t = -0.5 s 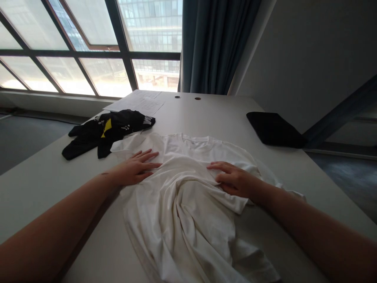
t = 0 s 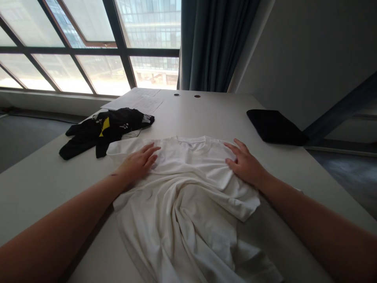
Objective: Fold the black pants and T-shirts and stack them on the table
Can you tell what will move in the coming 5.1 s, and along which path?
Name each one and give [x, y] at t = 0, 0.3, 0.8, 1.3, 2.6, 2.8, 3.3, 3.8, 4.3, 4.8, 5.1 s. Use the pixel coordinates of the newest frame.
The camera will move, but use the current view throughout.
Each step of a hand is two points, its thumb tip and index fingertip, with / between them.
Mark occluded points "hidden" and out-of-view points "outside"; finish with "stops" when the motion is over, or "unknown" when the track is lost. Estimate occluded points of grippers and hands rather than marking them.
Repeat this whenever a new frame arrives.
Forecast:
white T-shirt: [186, 198] [189, 197] [189, 201] [189, 200] [190, 195] [191, 195] [192, 195] [191, 192] [190, 192] stops
left hand: [156, 155]/[160, 150] [159, 142]/[155, 135] [151, 155]/[151, 158] [168, 169]/[178, 167] [163, 150]/[167, 144] [162, 148]/[164, 140] [162, 148]/[161, 140] [160, 148]/[156, 142] stops
right hand: [226, 159]/[222, 146] [232, 151]/[235, 141] [247, 165]/[246, 168] unknown

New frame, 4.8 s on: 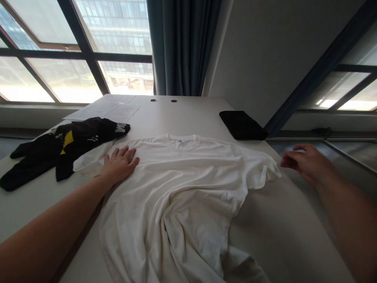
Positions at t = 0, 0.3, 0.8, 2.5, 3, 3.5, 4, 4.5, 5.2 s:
white T-shirt: [173, 200] [171, 200] [170, 199] [184, 199] [191, 201] [187, 199] [192, 223] [199, 241] [197, 239]
left hand: [137, 158]/[134, 150] [137, 157]/[134, 150] [137, 157]/[134, 150] [113, 169]/[105, 161] [119, 167]/[119, 158] [112, 161]/[105, 155] [150, 228]/[154, 215] outside [146, 230]/[150, 215]
right hand: [282, 151]/[289, 150] [269, 166]/[277, 167] unknown

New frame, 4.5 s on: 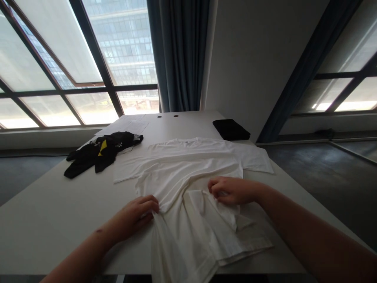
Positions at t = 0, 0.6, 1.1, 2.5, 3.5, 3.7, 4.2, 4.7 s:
white T-shirt: [191, 190] [193, 198] [196, 193] [194, 190] [201, 192] stops
left hand: [150, 214]/[157, 215] [160, 187]/[162, 184] [174, 160]/[173, 153] [174, 149]/[171, 145] [173, 147]/[168, 143] stops
right hand: [220, 200]/[220, 202] [214, 177]/[211, 170] unknown

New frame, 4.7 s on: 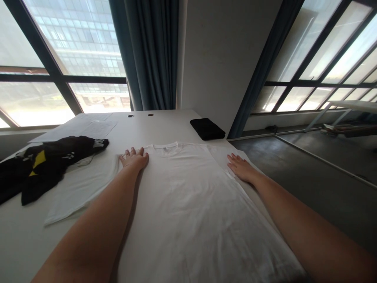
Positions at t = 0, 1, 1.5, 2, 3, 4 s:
right hand: [227, 163]/[227, 156] [228, 170]/[228, 158] [242, 168]/[238, 162] unknown

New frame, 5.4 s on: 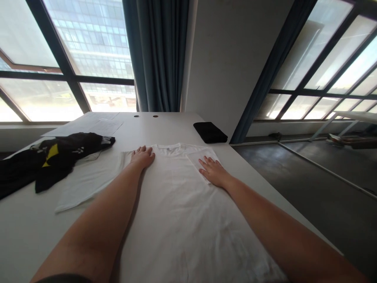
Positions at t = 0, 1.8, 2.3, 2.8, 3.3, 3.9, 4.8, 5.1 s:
white T-shirt: [184, 203] hidden [176, 207] [178, 203] [168, 196] [168, 196] [168, 196] [158, 196]
right hand: [200, 168]/[200, 159] [200, 170]/[198, 161] [200, 170]/[198, 161] [199, 170]/[197, 161] [193, 163]/[192, 155] [186, 151]/[186, 145] stops

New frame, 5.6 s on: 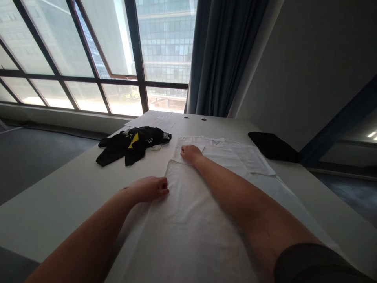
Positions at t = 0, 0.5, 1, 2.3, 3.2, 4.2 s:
white T-shirt: [209, 197] [215, 196] [234, 206] [241, 213] [234, 206] [249, 200]
left hand: [168, 191]/[165, 191] [165, 212]/[166, 210] [196, 244]/[195, 234] [209, 255]/[218, 230] [199, 169]/[198, 160] outside

